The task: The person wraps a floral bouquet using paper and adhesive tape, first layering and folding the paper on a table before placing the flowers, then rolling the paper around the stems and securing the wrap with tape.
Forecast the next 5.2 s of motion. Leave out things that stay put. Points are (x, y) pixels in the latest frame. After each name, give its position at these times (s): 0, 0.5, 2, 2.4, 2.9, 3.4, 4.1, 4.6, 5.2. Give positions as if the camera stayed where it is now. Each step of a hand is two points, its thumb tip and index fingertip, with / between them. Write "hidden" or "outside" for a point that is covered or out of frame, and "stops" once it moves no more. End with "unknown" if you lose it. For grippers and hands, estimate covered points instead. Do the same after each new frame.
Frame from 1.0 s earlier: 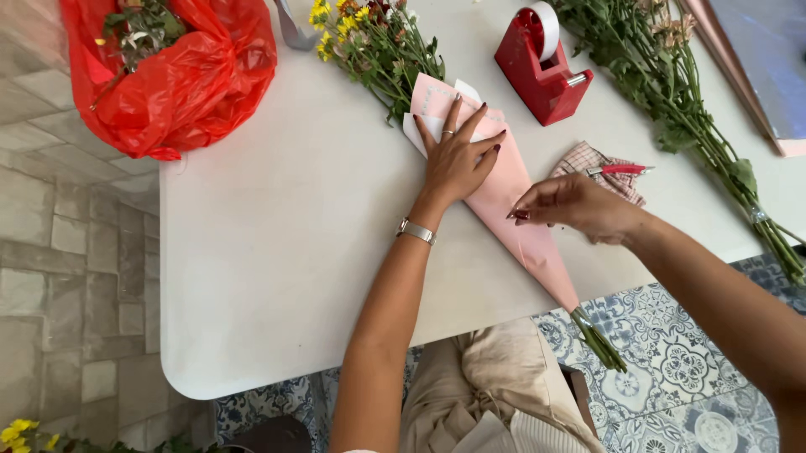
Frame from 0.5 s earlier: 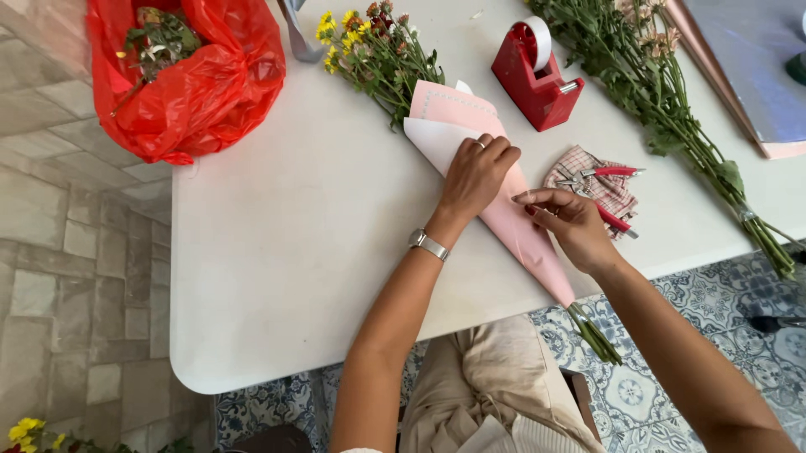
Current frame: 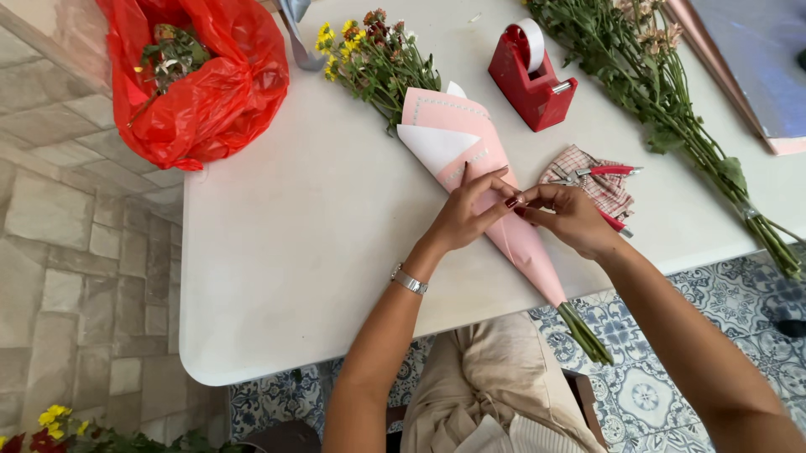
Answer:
small piece of clear tape: (518, 201) (515, 199) (521, 201) (527, 197) (513, 185) (513, 186) (499, 224) hidden hidden
left hand: (515, 206)/(513, 198) (511, 195)/(510, 195) (515, 199)/(520, 201) (518, 196)/(521, 197) (505, 181)/(507, 183) (503, 177)/(504, 181) (493, 172)/(506, 162) (496, 177)/(507, 167) (500, 180)/(510, 164)
right hand: (518, 214)/(513, 201) (510, 216)/(511, 203) (515, 211)/(519, 203) (534, 190)/(528, 186) (515, 197)/(516, 186) (520, 183)/(519, 180) (505, 228)/(513, 225) (501, 234)/(514, 226) (516, 218)/(514, 211)

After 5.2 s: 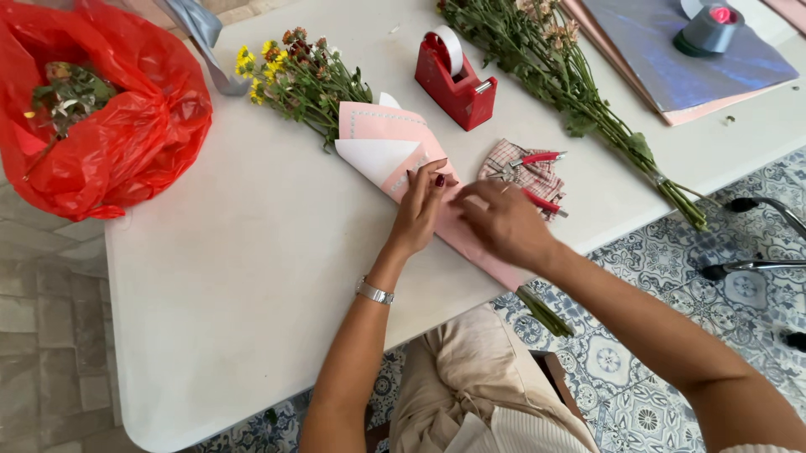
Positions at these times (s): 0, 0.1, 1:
left hand: (439, 180)/(446, 164) (437, 179)/(446, 165) (437, 192)/(390, 176)
right hand: (460, 215)/(457, 208) (444, 252)/(437, 221) (466, 259)/(464, 215)

